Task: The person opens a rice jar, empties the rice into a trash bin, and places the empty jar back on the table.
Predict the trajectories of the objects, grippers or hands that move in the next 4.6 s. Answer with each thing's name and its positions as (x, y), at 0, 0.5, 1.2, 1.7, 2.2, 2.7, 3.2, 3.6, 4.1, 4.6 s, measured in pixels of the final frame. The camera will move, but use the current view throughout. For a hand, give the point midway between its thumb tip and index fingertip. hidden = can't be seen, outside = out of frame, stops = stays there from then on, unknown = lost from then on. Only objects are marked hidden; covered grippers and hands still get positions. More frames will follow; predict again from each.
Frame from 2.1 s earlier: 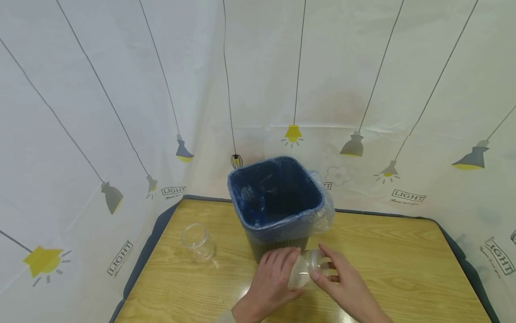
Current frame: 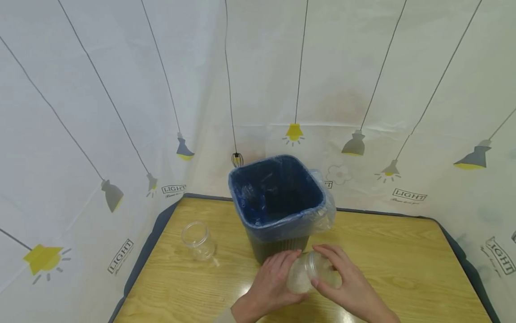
clear round jar lid: (319, 270) (320, 269) (329, 271) (323, 285) (312, 295) stops
left hand: (302, 267) (302, 269) (290, 267) stops
right hand: (310, 257) (311, 258) (323, 261) (309, 273) (302, 279) (295, 283) (297, 287) (298, 288) (299, 274) (326, 225)

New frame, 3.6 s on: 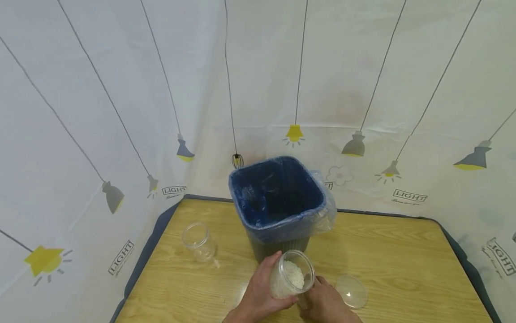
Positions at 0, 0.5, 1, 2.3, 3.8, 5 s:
clear plastic rice jar: (290, 275) (290, 275) (290, 275) (258, 258) (240, 190) (246, 184)
left hand: (288, 270) (288, 270) (288, 269) (258, 253) (239, 190) (248, 180)
right hand: (299, 289) (300, 275) (326, 226) (319, 190) stops

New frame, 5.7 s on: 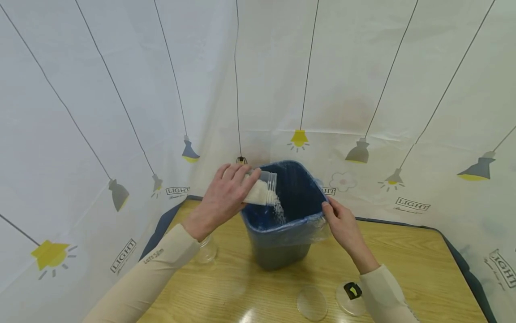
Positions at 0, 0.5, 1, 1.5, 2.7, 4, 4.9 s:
clear plastic rice jar: (256, 187) (258, 188) (258, 189) (260, 189) stops

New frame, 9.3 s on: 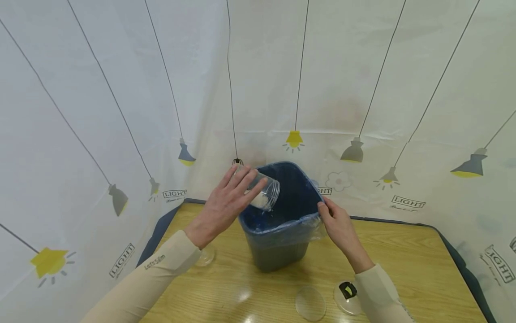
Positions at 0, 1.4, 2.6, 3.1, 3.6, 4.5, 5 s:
clear plastic rice jar: (258, 188) (256, 190) (238, 186) (224, 196) (214, 220) (221, 258) (226, 265)
left hand: (254, 184) (254, 189) (236, 185) (222, 196) (217, 216) (226, 254) (228, 261)

